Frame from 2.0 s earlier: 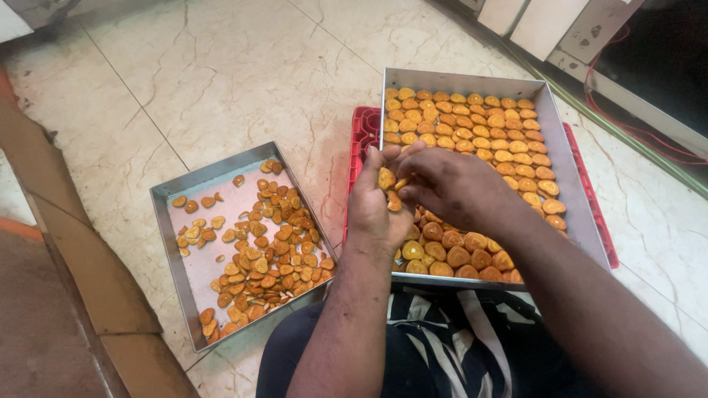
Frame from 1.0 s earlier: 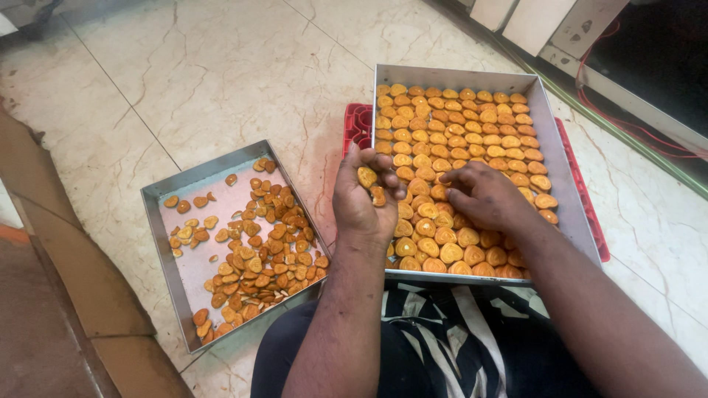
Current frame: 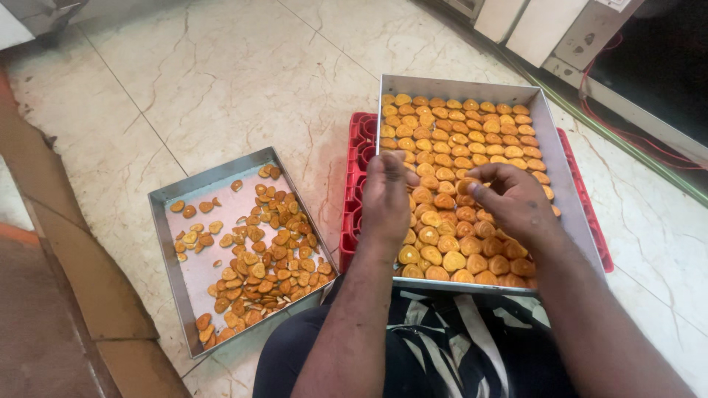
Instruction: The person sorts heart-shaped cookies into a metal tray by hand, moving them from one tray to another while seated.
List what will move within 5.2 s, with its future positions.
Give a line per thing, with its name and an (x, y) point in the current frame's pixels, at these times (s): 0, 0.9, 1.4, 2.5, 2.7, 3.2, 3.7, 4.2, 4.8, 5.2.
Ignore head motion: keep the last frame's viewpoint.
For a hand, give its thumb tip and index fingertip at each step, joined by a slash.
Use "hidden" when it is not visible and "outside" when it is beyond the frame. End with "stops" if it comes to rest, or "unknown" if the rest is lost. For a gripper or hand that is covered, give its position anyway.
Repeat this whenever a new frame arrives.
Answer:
handful of heart-shaped cookies: hidden hidden hidden hidden hidden hidden hidden hidden (233, 234) (204, 219)
left hand: (388, 155)/(402, 149) (333, 160)/(364, 162) (204, 195)/(215, 203) (271, 216)/(233, 202) (305, 237)/(282, 206) (237, 246)/(207, 240) (265, 257)/(230, 252) (273, 254)/(242, 229) (246, 231)/(235, 231) (199, 202)/(195, 209)
right hand: (466, 186)/(466, 178) (451, 216)/(454, 206) (451, 211)/(456, 203) (449, 220)/(442, 206) (463, 229)/(453, 214) (471, 210)/(478, 209) (460, 217)/(465, 210) (461, 218)/(467, 212) (483, 203)/(491, 201) (577, 197)/(580, 200)

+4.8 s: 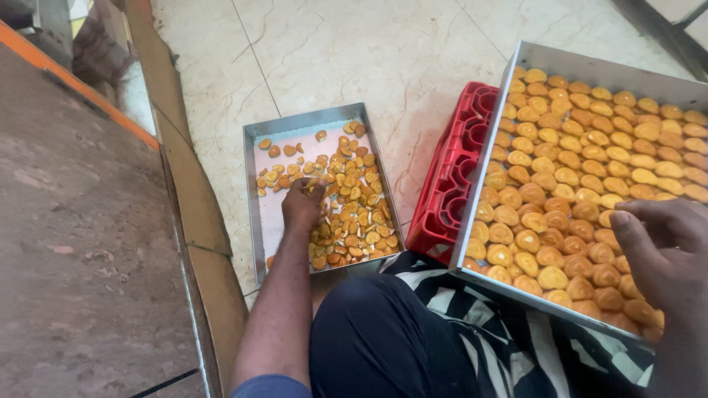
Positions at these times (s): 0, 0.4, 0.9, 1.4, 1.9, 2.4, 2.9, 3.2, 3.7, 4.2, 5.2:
handful of heart-shaped cookies: (313, 185) (293, 166) (601, 222) (600, 242) (561, 218) (536, 204) (535, 204) (547, 208) (595, 235) (579, 236) (555, 218)
heart-shaped cookie: hidden hidden hidden hidden (662, 225) (588, 235) (582, 232) (585, 232) hidden hidden hidden
heart-shaped cookie: hidden hidden hidden hidden hidden hidden hidden hidden hidden (612, 258) (577, 228)
left hand: (326, 184)/(315, 182) (291, 148)/(286, 154) (601, 174)/(592, 177) (613, 212)/(599, 211) (562, 182)/(545, 185) (525, 170)/(521, 176) (527, 169)/(521, 174) (544, 172)/(536, 177) (601, 205)/(584, 208) (575, 197)/(578, 202) (555, 186)/(549, 189)
right hand: (614, 215)/(624, 215) outside (635, 269)/(638, 229) (615, 241)/(620, 216) (696, 227)/(699, 212) (607, 247)/(605, 231) (593, 251)/(586, 238) (595, 249)/(591, 230) (613, 259)/(631, 231) (618, 276)/(640, 265) (592, 232)/(577, 215)

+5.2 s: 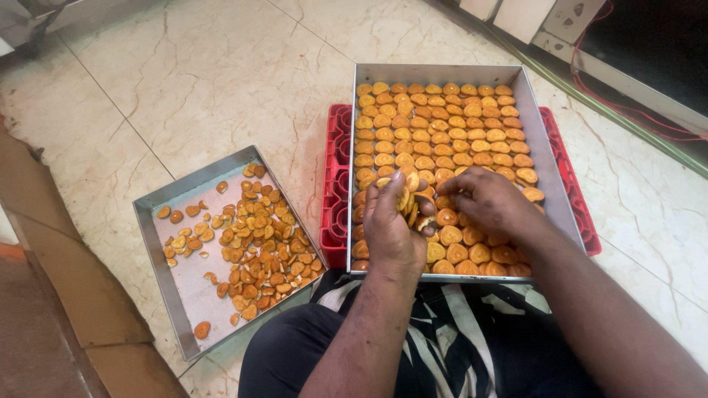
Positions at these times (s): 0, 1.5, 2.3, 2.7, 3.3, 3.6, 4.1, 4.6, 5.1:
handful of heart-shaped cookies: (407, 200) (427, 204) (432, 204) (439, 199) (473, 234) (446, 219) (432, 211) (425, 211) (438, 220)
heart-shaped cookie: hidden hidden hidden hidden (476, 209) (496, 184) (470, 201) (467, 201) hidden
left hand: (396, 175)/(397, 178) (420, 176)/(425, 184) (409, 172)/(436, 181) (444, 182)/(445, 192) (490, 218)/(487, 204) (455, 194)/(451, 187) (430, 183)/(425, 186) (423, 179)/(422, 184) (425, 179)/(443, 193)
right hand: (455, 202)/(443, 191) (484, 208)/(490, 189) (474, 222)/(469, 204) (471, 216)/(470, 196) (482, 218)/(485, 201) (493, 193)/(506, 179) (477, 201)/(476, 190) (478, 208)/(478, 203) (449, 233)/(448, 207)

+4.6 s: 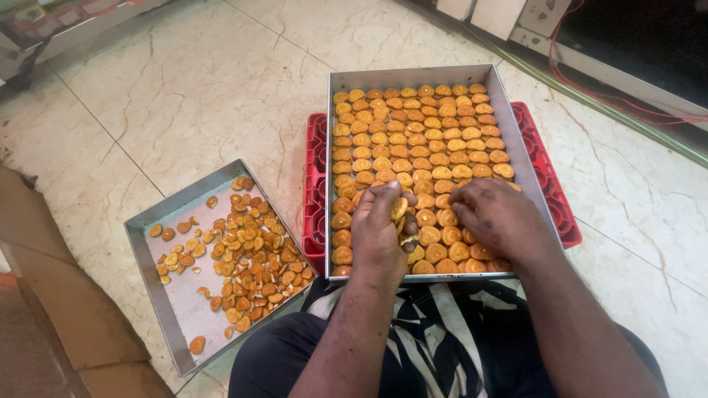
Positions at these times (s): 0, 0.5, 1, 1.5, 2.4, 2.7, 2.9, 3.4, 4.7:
handful of heart-shaped cookies: (399, 214) (413, 223) (391, 214) (394, 216) (387, 214) (388, 210) (389, 207) (413, 213) (389, 219)
heart-shaped cookie: hidden (416, 216) (479, 188) hidden hidden hidden hidden hidden hidden
broken cookie piece: hidden hidden hidden hidden (417, 215) (321, 206) hidden hidden hidden
left hand: (394, 183)/(394, 188) (396, 182)/(416, 195) (377, 181)/(384, 190) (383, 182)/(387, 189) (376, 183)/(376, 187) (371, 180)/(385, 174) (342, 186)/(376, 176) (379, 180)/(413, 184) (377, 185)/(386, 192)
right hand: (455, 207)/(456, 202) (423, 235)/(421, 209) (489, 194)/(490, 181) (478, 214)/(479, 207) (420, 229)/(427, 221) (360, 201)/(367, 186) (396, 198)/(397, 186) (419, 235)/(421, 213) (475, 200)/(471, 190)

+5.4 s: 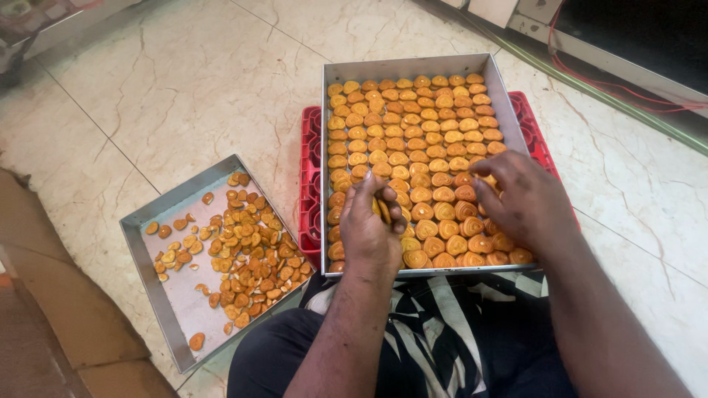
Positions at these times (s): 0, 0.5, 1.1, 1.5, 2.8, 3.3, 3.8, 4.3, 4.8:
handful of heart-shaped cookies: (382, 210) (383, 211) (383, 212) (382, 209) (385, 209) (403, 207) stops
left hand: (369, 175)/(377, 184) (368, 177)/(376, 185) (370, 177)/(378, 185) (363, 176)/(379, 184) (371, 178)/(384, 186) (362, 174)/(405, 176) (384, 180)/(400, 189) (388, 182)/(397, 186) (374, 177)/(399, 183)
right hand: (474, 182)/(476, 168) (415, 267)/(418, 243) (417, 271)/(415, 243) (422, 271)/(431, 254) (497, 206)/(499, 198) (464, 212)/(467, 193) (483, 194)/(490, 180) (496, 188)/(499, 180) (493, 199)/(496, 193)

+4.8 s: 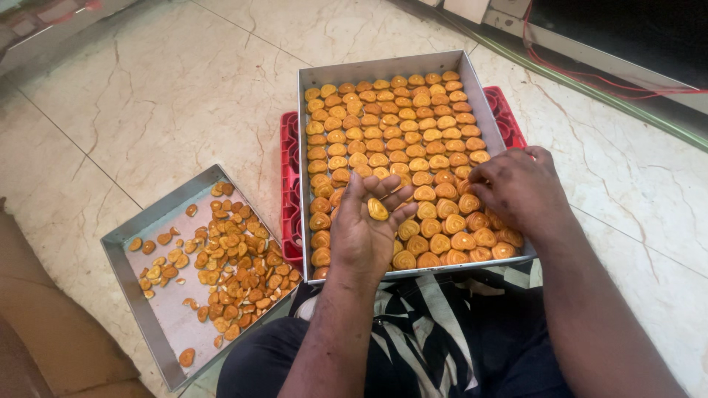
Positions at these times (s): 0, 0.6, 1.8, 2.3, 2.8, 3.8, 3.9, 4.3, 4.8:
handful of heart-shaped cookies: (377, 209) (407, 225) hidden hidden hidden hidden hidden hidden hidden
handful of heart-shaped cookies: hidden hidden hidden hidden hidden (177, 245) (180, 251) (180, 207) (418, 200)
left hand: (350, 177)/(376, 182) (367, 183)/(404, 174) (380, 182)/(390, 185) (300, 163)/(300, 164) (224, 233)/(198, 231) (170, 235)/(171, 240) (165, 239)/(167, 245) (147, 188)/(158, 192) (424, 190)/(425, 200)
right hand: (472, 192)/(475, 186) (418, 233)/(410, 214) (499, 197)/(502, 191) (495, 187)/(496, 166) (499, 173)/(503, 149) (504, 158)/(502, 142) (506, 156)/(505, 144) (502, 161)/(506, 146) (436, 227)/(434, 187)

